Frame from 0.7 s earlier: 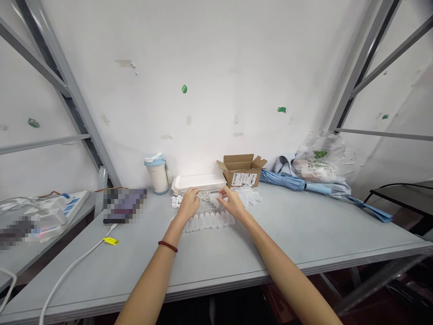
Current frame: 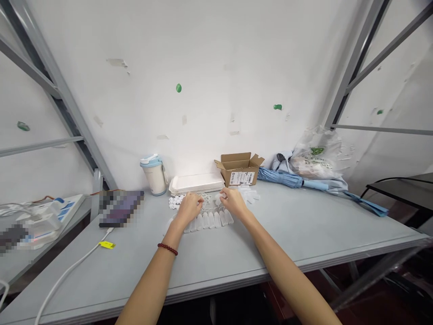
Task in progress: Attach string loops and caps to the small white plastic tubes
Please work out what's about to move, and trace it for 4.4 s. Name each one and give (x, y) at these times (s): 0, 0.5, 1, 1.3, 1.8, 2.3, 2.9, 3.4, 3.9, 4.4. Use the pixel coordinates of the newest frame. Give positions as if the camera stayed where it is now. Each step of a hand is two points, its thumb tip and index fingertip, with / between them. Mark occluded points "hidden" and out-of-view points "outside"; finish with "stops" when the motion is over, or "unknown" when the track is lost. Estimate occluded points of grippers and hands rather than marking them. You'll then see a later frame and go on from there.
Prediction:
small translucent plastic tube: (221, 196) (221, 196) (217, 191) (211, 193) (212, 190) (211, 192) (215, 191) (217, 195) (233, 211) (233, 214)
left hand: (199, 202)/(204, 203) (200, 204)/(204, 208) (200, 191)/(201, 191) (204, 192)/(204, 190) (207, 192)/(208, 191) (206, 195)/(211, 187) (211, 198)/(216, 190) (222, 201)/(221, 190) (238, 218)/(235, 207) (235, 222)/(234, 211)
right hand: (223, 197)/(219, 194) (222, 198)/(219, 196) (219, 193)/(222, 192) (213, 196)/(217, 195) (213, 192)/(218, 192) (210, 198)/(211, 187) (214, 196)/(218, 189) (218, 192)/(222, 191) (233, 208)/(237, 210) (234, 213)/(238, 215)

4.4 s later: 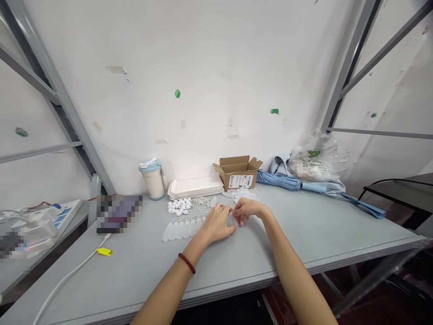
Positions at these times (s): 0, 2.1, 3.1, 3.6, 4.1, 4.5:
small translucent plastic tube: hidden (228, 195) (214, 200) (213, 199) (218, 197) (218, 194)
tiny clear tube tip: hidden hidden (201, 192) (210, 196) hidden hidden
left hand: (235, 226)/(233, 216) (201, 207)/(209, 205) (205, 190)/(202, 191) (212, 194)/(212, 198) (216, 196)/(216, 197) (216, 196)/(217, 196)
right hand: (233, 217)/(237, 219) (229, 199)/(229, 196) (217, 204)/(215, 195) (216, 202)/(212, 197) (217, 201)/(213, 196) (216, 198)/(217, 194)

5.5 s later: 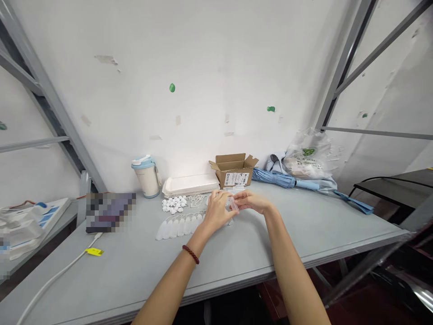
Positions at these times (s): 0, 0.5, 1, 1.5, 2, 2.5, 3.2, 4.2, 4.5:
small translucent plastic tube: (232, 204) (233, 212) (231, 214) stops
small translucent plastic tube: hidden hidden hidden (234, 193) (207, 198) (219, 192) (217, 188) (214, 189) (212, 189)
left hand: (237, 211)/(234, 197) (238, 218)/(234, 208) (237, 218)/(233, 207) (201, 184)/(204, 177) (191, 201)/(196, 201) (191, 205)/(200, 201) (191, 193)/(197, 187) (198, 188)/(200, 183) (202, 190)/(201, 191)
right hand: (234, 204)/(231, 203) (233, 212)/(235, 213) (232, 213)/(234, 213) (237, 192)/(233, 193) (203, 198)/(207, 201) (219, 192)/(216, 191) (220, 192)/(221, 189) (218, 194)/(215, 188) (217, 193)/(214, 188)

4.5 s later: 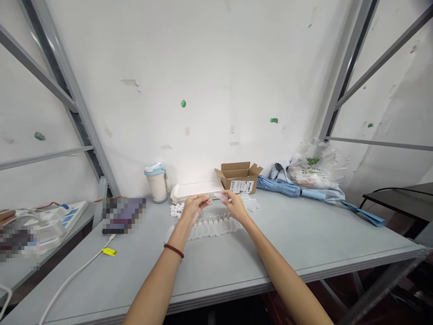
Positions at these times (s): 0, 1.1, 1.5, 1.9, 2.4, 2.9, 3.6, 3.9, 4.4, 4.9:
small translucent plastic tube: (218, 196) (216, 198) (219, 201) (237, 202) (239, 201) (242, 210) (240, 219) (240, 218) (242, 220) (245, 222)
left hand: (209, 197)/(208, 198) (216, 200)/(214, 200) (219, 199)/(218, 199) (235, 201)/(238, 197) (243, 210)/(244, 195) (245, 214)/(246, 204) (245, 227)/(244, 212) (245, 227)/(244, 214) (249, 226)/(244, 214) (203, 210)/(205, 212)
right hand: (223, 200)/(220, 196) (220, 204)/(214, 197) (219, 205)/(216, 197) (237, 196)/(235, 198) (244, 199)/(242, 200) (243, 205)/(242, 208) (246, 219)/(245, 221) (247, 219)/(246, 221) (249, 210)/(247, 214) (232, 200)/(229, 199)

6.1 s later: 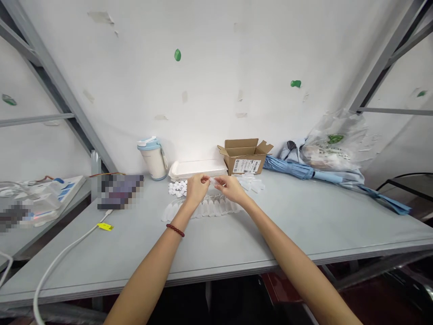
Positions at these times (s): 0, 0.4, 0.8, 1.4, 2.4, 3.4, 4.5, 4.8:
small translucent plastic tube: (214, 181) (217, 182) (220, 182) (224, 179) (250, 198) stops
left hand: (208, 180)/(211, 179) (211, 181)/(214, 178) (216, 182)/(219, 180) (219, 183)/(223, 180) (250, 206)/(247, 197) (253, 210)/(248, 195) (253, 207)/(249, 195) (251, 204)/(243, 190)
right hand: (216, 185)/(211, 182) (221, 187)/(217, 186) (223, 186)/(218, 182) (226, 182)/(223, 178) (252, 194)/(250, 192) (249, 199)/(251, 199) (251, 195)/(251, 197) (250, 195)/(252, 197)

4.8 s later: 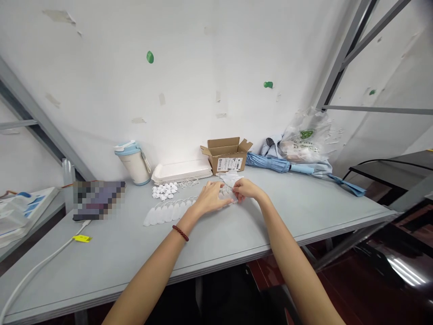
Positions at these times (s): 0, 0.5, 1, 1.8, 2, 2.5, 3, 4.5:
small translucent plastic tube: hidden hidden hidden hidden hidden (225, 178) (225, 180) (202, 185)
tiny clear tube tip: hidden hidden hidden hidden hidden hidden (192, 178) (195, 189)
left hand: (233, 200)/(226, 188) (186, 179)/(190, 180) (227, 208)/(226, 192) (228, 212)/(227, 195) (221, 195)/(218, 187) (191, 185)/(192, 183) (190, 180)/(193, 183) (195, 189)/(195, 196)
right hand: (233, 192)/(234, 194) (235, 188)/(234, 190) (228, 184)/(228, 190) (229, 212)/(225, 193) (227, 207)/(225, 190) (226, 181)/(226, 178) (226, 185)/(226, 181) (205, 187)/(200, 180)

